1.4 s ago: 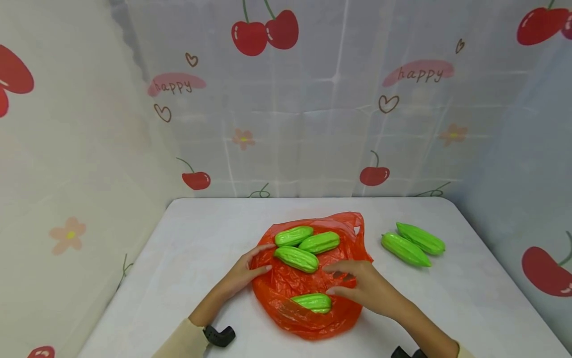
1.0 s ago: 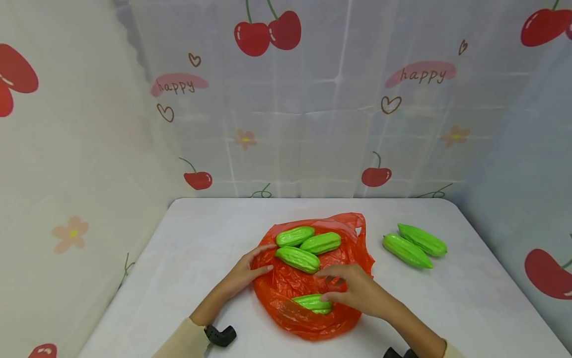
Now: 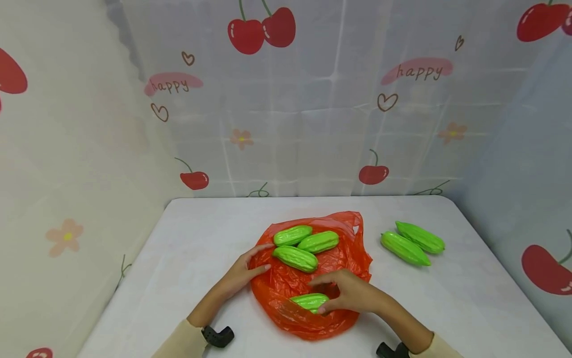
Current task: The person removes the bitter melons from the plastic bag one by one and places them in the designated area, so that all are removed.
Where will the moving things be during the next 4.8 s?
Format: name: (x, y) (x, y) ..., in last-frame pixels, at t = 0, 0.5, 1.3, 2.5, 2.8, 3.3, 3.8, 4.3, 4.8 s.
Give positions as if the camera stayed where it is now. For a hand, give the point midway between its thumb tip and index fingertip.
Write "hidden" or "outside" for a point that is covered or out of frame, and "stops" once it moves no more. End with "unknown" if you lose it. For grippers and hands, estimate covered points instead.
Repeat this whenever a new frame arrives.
green bitter melon: (308, 302) (309, 301) (312, 297) (317, 283) (321, 278) (326, 270) (339, 260) (358, 261) (382, 263)
right hand: (315, 299) (315, 297) (318, 290) (330, 278) (334, 271) (341, 264) (353, 255) (374, 255) (398, 259)

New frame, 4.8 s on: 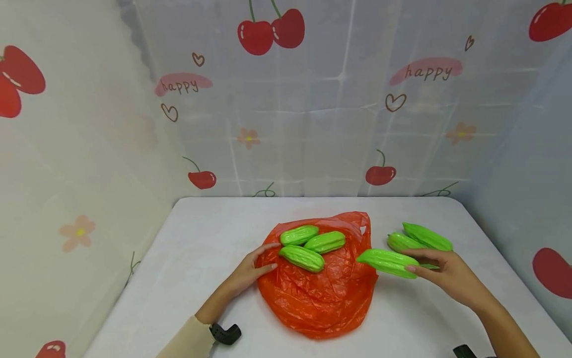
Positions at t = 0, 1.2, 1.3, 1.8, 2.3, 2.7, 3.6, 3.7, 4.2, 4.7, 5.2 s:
green bitter melon: (390, 264) (413, 274) (414, 275) (418, 278) (418, 277) (419, 278) stops
right hand: (406, 259) (426, 270) (428, 271) (433, 272) (434, 274) (435, 273) (434, 278) (433, 278) (434, 277) (437, 270) (429, 263)

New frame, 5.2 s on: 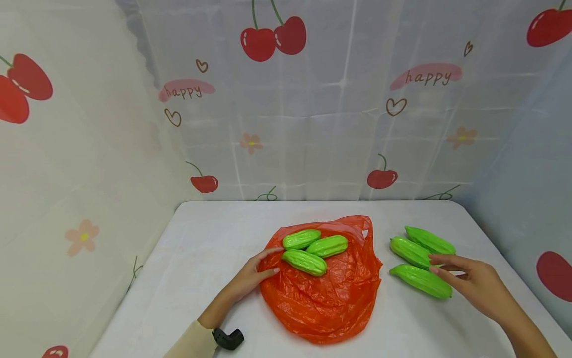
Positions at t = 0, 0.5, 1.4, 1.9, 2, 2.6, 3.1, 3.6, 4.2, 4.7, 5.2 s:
right hand: (432, 266) (415, 258) (377, 254) (352, 258) (350, 258) (344, 255) (334, 255) (322, 259) (318, 263) stops

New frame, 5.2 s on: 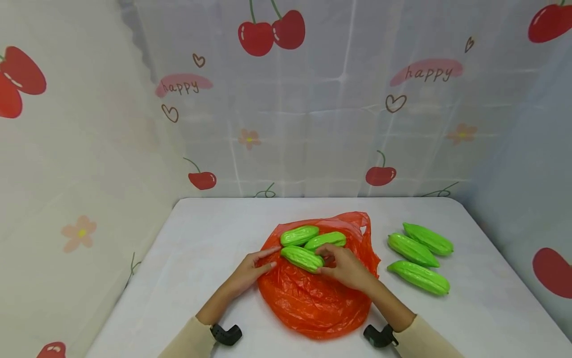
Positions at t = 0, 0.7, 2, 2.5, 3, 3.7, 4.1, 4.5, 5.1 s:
green bitter melon: (302, 259) (304, 258) (309, 254) (311, 249) (315, 246) (320, 239) (322, 237) (322, 236) (328, 240)
right hand: (317, 263) (317, 260) (321, 254) (323, 251) (326, 248) (334, 241) (337, 239) (336, 239) (343, 243)

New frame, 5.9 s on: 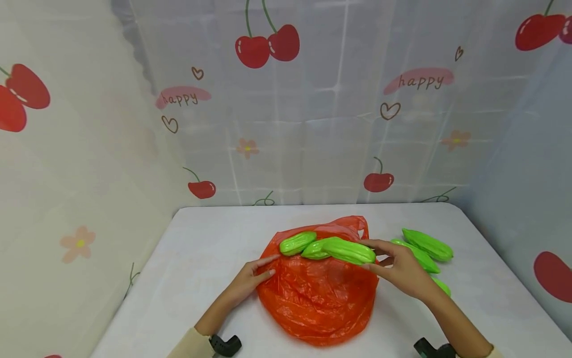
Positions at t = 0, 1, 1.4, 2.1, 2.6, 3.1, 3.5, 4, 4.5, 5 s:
green bitter melon: (349, 252) (371, 266) (379, 277) (384, 283) (390, 289) (397, 297) (401, 300) (401, 300) (405, 305) (405, 305)
right hand: (363, 254) (390, 268) (399, 278) (409, 290) (415, 297) (422, 300) (424, 302) (426, 302) (429, 304) (433, 307)

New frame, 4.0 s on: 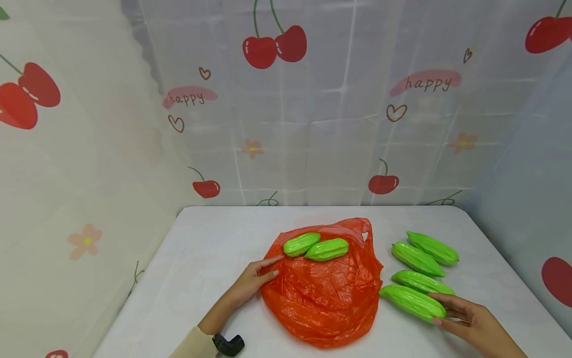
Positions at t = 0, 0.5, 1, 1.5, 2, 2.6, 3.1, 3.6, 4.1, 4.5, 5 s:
right hand: (431, 306) (434, 308) (438, 311) (445, 312) (443, 294) (411, 276) (383, 264) (358, 254) (332, 244) (326, 240) (327, 236)

